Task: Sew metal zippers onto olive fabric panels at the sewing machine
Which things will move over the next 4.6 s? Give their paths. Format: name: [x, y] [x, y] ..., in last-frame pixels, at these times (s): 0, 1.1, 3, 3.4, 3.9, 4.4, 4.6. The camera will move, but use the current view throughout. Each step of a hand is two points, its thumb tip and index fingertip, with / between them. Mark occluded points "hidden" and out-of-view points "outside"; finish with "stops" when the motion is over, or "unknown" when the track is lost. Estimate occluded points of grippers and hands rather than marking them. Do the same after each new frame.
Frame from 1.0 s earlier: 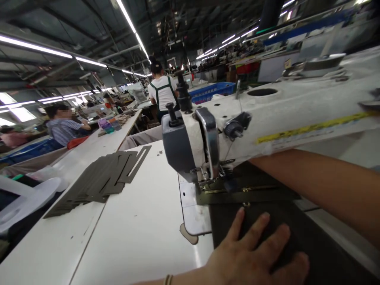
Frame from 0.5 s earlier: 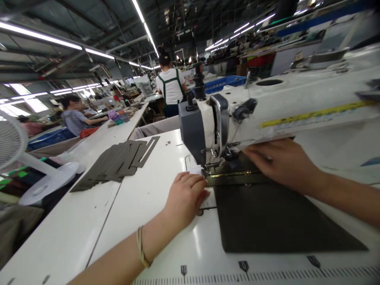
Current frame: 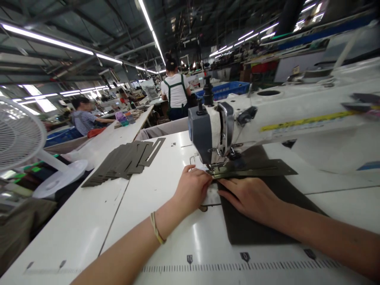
olive fabric panel with metal zipper: [261, 194] [259, 195] [257, 227] [252, 226] [272, 201] [266, 215] [267, 217]
left hand: [208, 181]/[212, 182] [213, 181]/[215, 182] [228, 200]/[229, 190] [227, 193]/[224, 190] [221, 200]/[219, 202] [219, 204]/[222, 197] [218, 202]/[222, 198]
right hand: [221, 190]/[218, 183] [221, 182]/[217, 176] [253, 195]/[261, 213] [254, 201]/[251, 210] unknown

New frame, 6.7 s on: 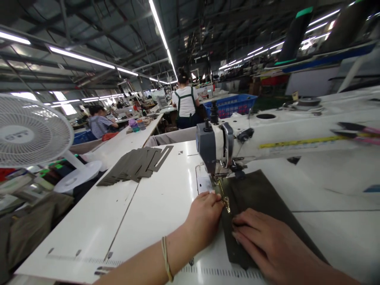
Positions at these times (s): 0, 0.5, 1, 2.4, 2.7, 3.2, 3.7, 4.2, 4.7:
olive fabric panel with metal zipper: [261, 212] [255, 211] [249, 203] [243, 190] [248, 192] [246, 184] [246, 184] [242, 178] [240, 177]
left hand: [221, 208]/[225, 206] [220, 210]/[225, 206] [220, 202]/[224, 201] [215, 202]/[220, 198] [219, 203]/[223, 201] [218, 193]/[221, 192] [215, 198]/[220, 196] [215, 189]/[218, 188] [215, 188]/[215, 190]
right hand: [239, 224]/[233, 227] [231, 208]/[224, 193] [231, 200]/[223, 187] [227, 180]/[224, 184] [231, 205]/[222, 192] [229, 194]/[220, 184] [229, 202]/[220, 189] [228, 189]/[219, 182] [225, 188]/[219, 186]

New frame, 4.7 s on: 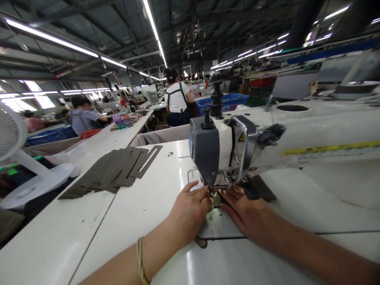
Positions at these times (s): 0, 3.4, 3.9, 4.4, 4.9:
olive fabric panel with metal zipper: [243, 190] [281, 247] [274, 235] [270, 230] [268, 229]
left hand: [213, 204]/[213, 206] [223, 222]/[222, 213] [215, 209]/[217, 211] [215, 206]/[217, 208] [215, 202]/[214, 206]
right hand: [225, 203]/[217, 200] [263, 194]/[258, 195] [230, 209]/[219, 198] [232, 205]/[218, 198] [230, 201]/[219, 202]

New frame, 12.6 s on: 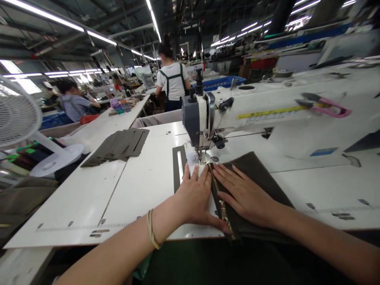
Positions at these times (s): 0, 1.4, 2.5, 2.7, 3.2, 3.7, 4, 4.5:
olive fabric panel with metal zipper: [249, 196] [243, 188] [246, 187] [245, 185] [245, 183] [244, 184] [247, 184] [247, 184]
slotted olive facing strip: [180, 168] [199, 201] [214, 194] [211, 193] [209, 190] [207, 191] stops
left hand: [230, 233]/[213, 170] [185, 200]/[197, 188] [204, 189]/[211, 182] [204, 184]/[210, 179] [204, 179]/[212, 173] [200, 178]/[209, 171] stops
right hand: [219, 192]/[212, 173] [223, 183]/[212, 173] [223, 188]/[209, 173] [223, 188]/[209, 172] [221, 186]/[206, 169] [219, 187]/[206, 170] stops

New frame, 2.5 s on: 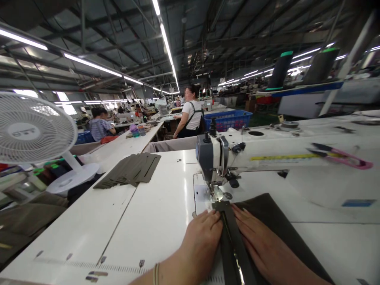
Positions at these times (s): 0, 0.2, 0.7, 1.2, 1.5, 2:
slotted olive facing strip: [232, 241] [228, 239] [226, 234] [223, 236] stops
left hand: [220, 232]/[226, 224] [219, 225]/[226, 220] [219, 220]/[227, 213] [215, 217]/[224, 210] [214, 216]/[224, 209] [213, 219]/[224, 208]

